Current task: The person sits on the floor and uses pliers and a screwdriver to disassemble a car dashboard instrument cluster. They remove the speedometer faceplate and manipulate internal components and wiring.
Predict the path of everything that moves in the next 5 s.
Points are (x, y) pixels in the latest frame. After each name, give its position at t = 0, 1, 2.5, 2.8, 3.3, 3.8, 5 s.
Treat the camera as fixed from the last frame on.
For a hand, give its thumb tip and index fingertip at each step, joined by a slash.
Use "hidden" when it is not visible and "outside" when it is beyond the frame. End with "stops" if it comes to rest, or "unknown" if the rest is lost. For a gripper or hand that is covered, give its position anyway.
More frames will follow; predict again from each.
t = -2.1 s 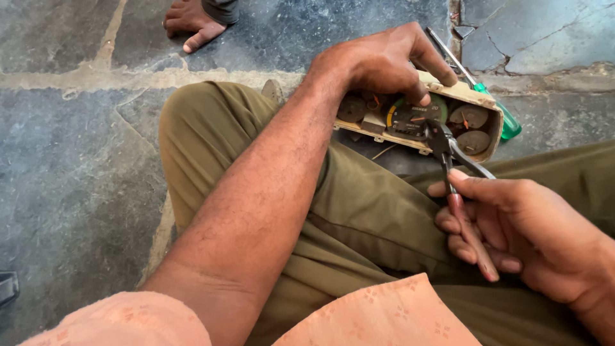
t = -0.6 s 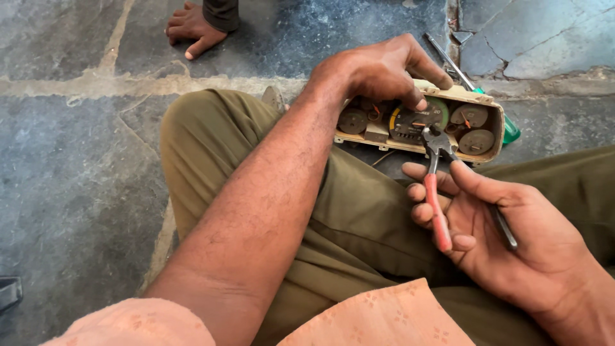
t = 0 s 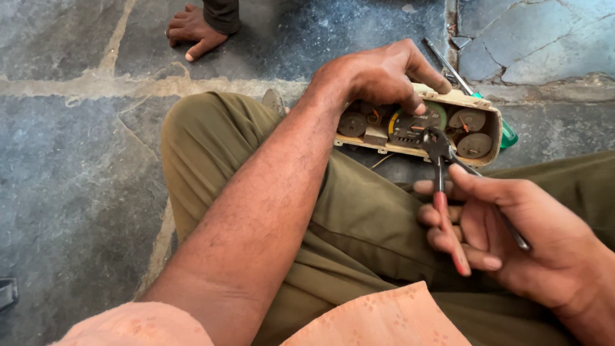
right hand: (462, 171)/(428, 196) (461, 161)/(426, 188) (475, 150)/(424, 172) (450, 168)/(424, 191) (484, 145)/(422, 167) (446, 175)/(424, 191) (460, 164)/(420, 190)

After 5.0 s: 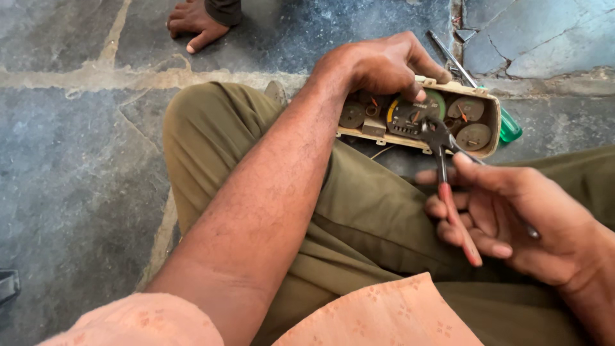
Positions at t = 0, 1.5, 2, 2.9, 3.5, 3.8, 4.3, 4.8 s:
dashboard instrument cluster: (416, 115) (419, 118) (423, 102) (421, 91) (423, 92) stops
red-handled pliers: (456, 175) (573, 26) (536, 115) stops
left hand: (419, 102)/(449, 77) (426, 121)/(431, 115) (441, 105)/(439, 94) (424, 94)/(436, 69) (429, 78)/(417, 9) (402, 119)/(415, 25) (397, 91)/(416, 35) (392, 100)/(423, 54)
right hand: (463, 156)/(423, 183) (552, 59)/(552, 82) (526, 94)/(556, 94) (496, 92)/(505, 109) (497, 93)/(505, 110) (498, 93)/(507, 109) (500, 100)/(508, 112) (500, 98)/(508, 111)

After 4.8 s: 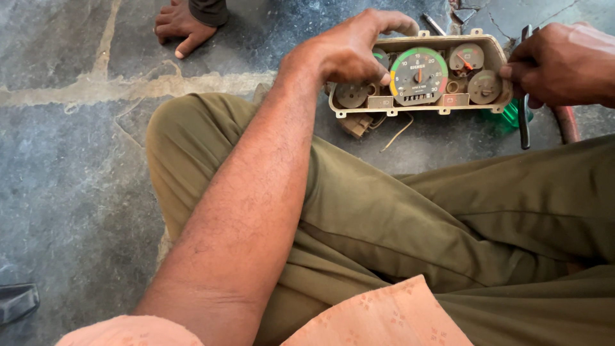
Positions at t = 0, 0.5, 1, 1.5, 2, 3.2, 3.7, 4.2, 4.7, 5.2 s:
dashboard instrument cluster: (420, 75) (420, 73) (420, 74) (416, 76) (419, 76) (413, 84) (407, 67) (404, 80) (402, 89) (401, 93)
red-handled pliers: (539, 96) (539, 96) (539, 96) (526, 81) (572, 42) (435, 154) (436, 127) (452, 128) (458, 107) (455, 108)
left hand: (384, 86)/(413, 32) (388, 81)/(417, 29) (390, 85)/(415, 29) (403, 93)/(408, 24) (406, 85)/(409, 37) (411, 96)/(433, 47) (409, 78)/(421, 19) (403, 94)/(404, 38) (396, 102)/(373, 82) (399, 106)/(376, 81)
right hand: (503, 72)/(514, 85) (505, 71)/(516, 82) (504, 74)/(519, 85) (507, 132)/(559, 57) (554, 28)/(554, 31) (468, 130)/(425, 149) (463, 96)/(425, 125) (459, 117)/(460, 146) (509, 110)/(511, 96) (524, 114)/(524, 77)

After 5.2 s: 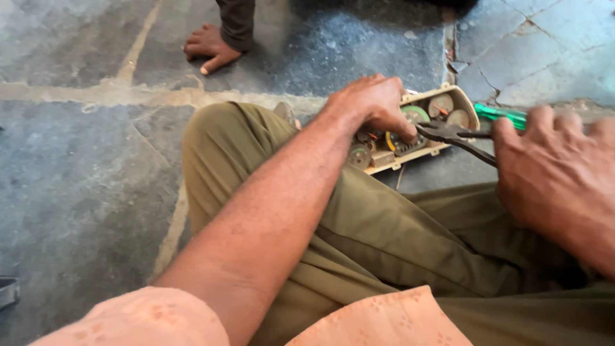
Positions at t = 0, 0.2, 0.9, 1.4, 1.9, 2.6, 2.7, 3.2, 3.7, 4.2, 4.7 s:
red-handled pliers: (469, 142) (488, 150) (457, 181) (465, 172) (465, 155) (488, 150) (507, 153) (461, 184) (465, 180) (471, 147) (489, 139)
left hand: (407, 141)/(387, 118) (410, 141)/(402, 117) (410, 145)/(414, 117) (406, 145)/(411, 117) (406, 145)/(412, 118) (411, 147)/(419, 121) (412, 151)/(421, 118) (411, 151)/(421, 119) (412, 150)/(422, 117) (417, 144)/(420, 95) (417, 149)/(423, 91)
right hand: (512, 160)/(513, 131) (507, 167)/(509, 134) (469, 174)/(445, 184) (479, 159)/(449, 176) (473, 172)/(489, 177) (511, 177)/(505, 157) (507, 169)/(499, 159) (474, 176)/(450, 196) (480, 169)/(450, 187) (501, 170)/(486, 141) (526, 168)/(518, 130)

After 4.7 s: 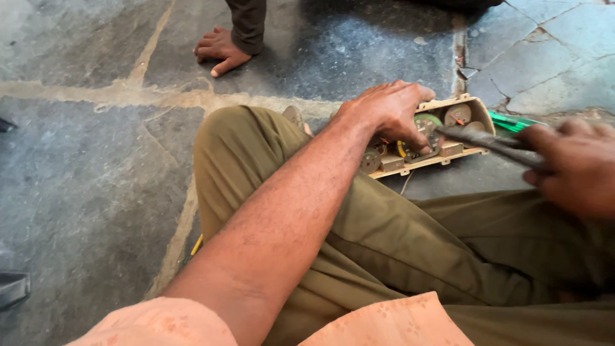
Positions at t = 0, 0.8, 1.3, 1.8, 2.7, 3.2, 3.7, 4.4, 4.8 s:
red-handled pliers: (495, 146) (558, 129) stops
left hand: (422, 155)/(429, 97) (440, 98)/(432, 101) (455, 96)/(433, 119) (422, 40)/(425, 66) (427, 80)/(386, 94) (422, 75)/(386, 93) (424, 75)/(387, 87) (396, 142)/(386, 128) (394, 150)/(388, 134)
right hand: (531, 176)/(524, 138) (467, 141)/(481, 136) (439, 149)/(456, 144) (438, 152)/(455, 151) (438, 159)/(444, 148) (436, 152)/(451, 147) (439, 154)/(449, 147) (446, 160)/(444, 149) (438, 153)/(450, 149)

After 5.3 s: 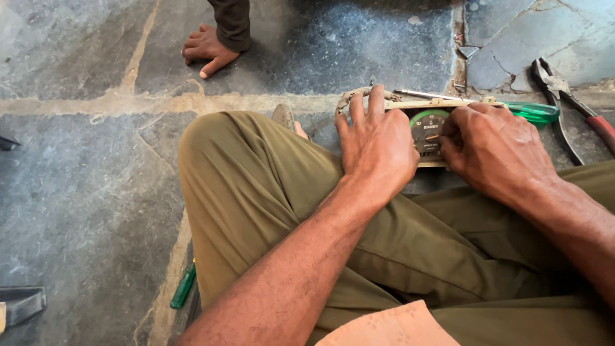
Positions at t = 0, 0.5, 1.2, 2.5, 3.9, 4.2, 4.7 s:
left hand: (407, 149)/(397, 126) (400, 136)/(389, 121) stops

